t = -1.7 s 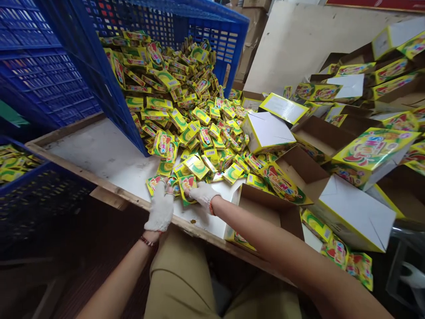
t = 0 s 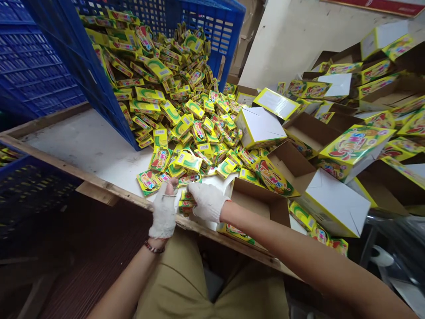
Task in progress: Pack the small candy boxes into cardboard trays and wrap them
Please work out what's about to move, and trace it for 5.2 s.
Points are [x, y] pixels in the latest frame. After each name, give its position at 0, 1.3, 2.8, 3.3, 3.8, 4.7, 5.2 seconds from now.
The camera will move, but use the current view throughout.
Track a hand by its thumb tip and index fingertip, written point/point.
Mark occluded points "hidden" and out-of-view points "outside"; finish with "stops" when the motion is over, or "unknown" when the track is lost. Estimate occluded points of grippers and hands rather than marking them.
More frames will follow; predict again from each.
stack of yellow-green candy boxes: [185, 198] [237, 206] [242, 204] stops
stack of yellow-green candy boxes: hidden hidden [190, 202] [190, 188] [191, 188] [282, 194] [263, 198]
yellow-green candy box: hidden hidden [150, 183] [166, 182] stops
right hand: [194, 207]/[190, 193] [230, 203]/[232, 201] [195, 205]/[192, 199] [193, 201]/[192, 190] [192, 202]/[189, 185] [286, 195]/[281, 189] [266, 199]/[268, 194]

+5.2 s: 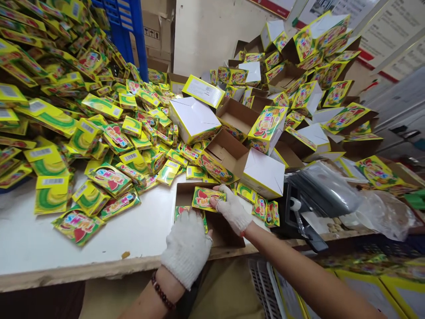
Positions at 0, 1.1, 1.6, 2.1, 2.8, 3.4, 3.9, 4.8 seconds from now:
stack of yellow-green candy boxes: [209, 199] [193, 199] [195, 198] [191, 197] [184, 194] [184, 195] [183, 196] [196, 197]
right hand: [209, 201]/[214, 192] [198, 199]/[203, 194] [209, 203]/[206, 201] unknown

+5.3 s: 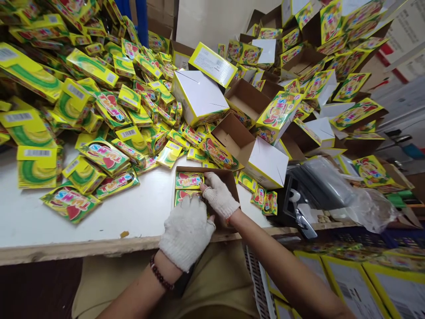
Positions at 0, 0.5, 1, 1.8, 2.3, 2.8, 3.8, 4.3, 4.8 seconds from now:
small bunch of yellow-green candy boxes: hidden hidden [81, 173] [52, 158] [192, 204] [211, 221] stops
yellow-green candy box: [71, 203] [71, 203] [71, 203] [71, 203] [71, 203] [71, 203] [151, 195] [203, 204] hidden

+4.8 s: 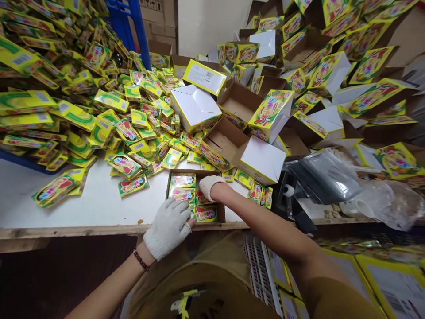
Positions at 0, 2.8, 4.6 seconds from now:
left hand: [192, 218]/[191, 217] [210, 187]/[214, 183] [217, 209]/[213, 200]

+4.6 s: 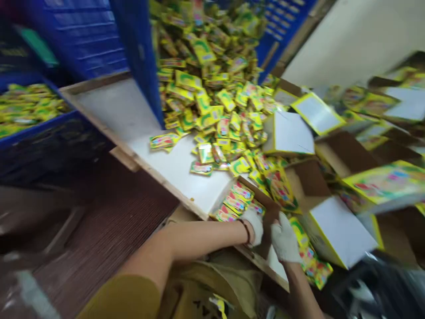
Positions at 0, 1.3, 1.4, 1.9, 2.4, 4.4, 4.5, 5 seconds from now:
yellow-green candy box: [201, 168] [206, 166] [203, 165] [251, 209] hidden [266, 219] stops
small bunch of yellow-green candy boxes: hidden hidden hidden hidden hidden [219, 161] [236, 173] [267, 200]
left hand: [264, 237]/[262, 226] [209, 170]/[206, 161] [204, 170]/[202, 159] [247, 210]/[266, 201] [242, 198]/[243, 193] [227, 160]/[216, 158] [243, 167]/[232, 168] [266, 182]/[264, 192]
right hand: [275, 220]/[269, 213] [253, 230]/[248, 219] [254, 230]/[247, 219] [263, 211]/[258, 207] unknown

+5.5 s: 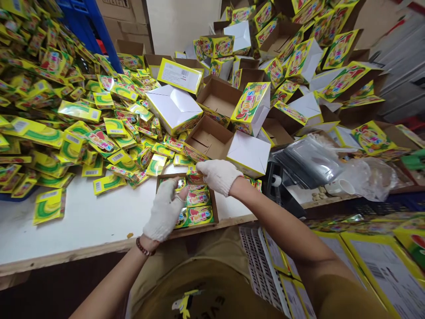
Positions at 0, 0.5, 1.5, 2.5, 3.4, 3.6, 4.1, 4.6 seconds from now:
small bunch of yellow-green candy boxes: [181, 187] [192, 184] [198, 182] [195, 185] [195, 185] [195, 185] hidden hidden
yellow-green candy box: [245, 186] [245, 186] [251, 181] [171, 186] [173, 189] [172, 189] [193, 191] [194, 191]
yellow-green candy box: hidden hidden hidden [208, 203] [195, 217] [195, 214] [201, 216] [201, 216]
left hand: [188, 188]/[186, 183] [192, 197]/[192, 193] [207, 196]/[207, 193] [169, 182]/[166, 186] [174, 186]/[172, 178] [174, 188]/[172, 178] [198, 193]/[198, 182] [139, 180]/[134, 179]
right hand: [201, 178]/[198, 176] [200, 173]/[197, 169] [236, 186]/[236, 182] [212, 210]/[208, 199] [202, 217]/[193, 208] [202, 212]/[201, 211] [202, 191]/[195, 186] [202, 193]/[199, 192]

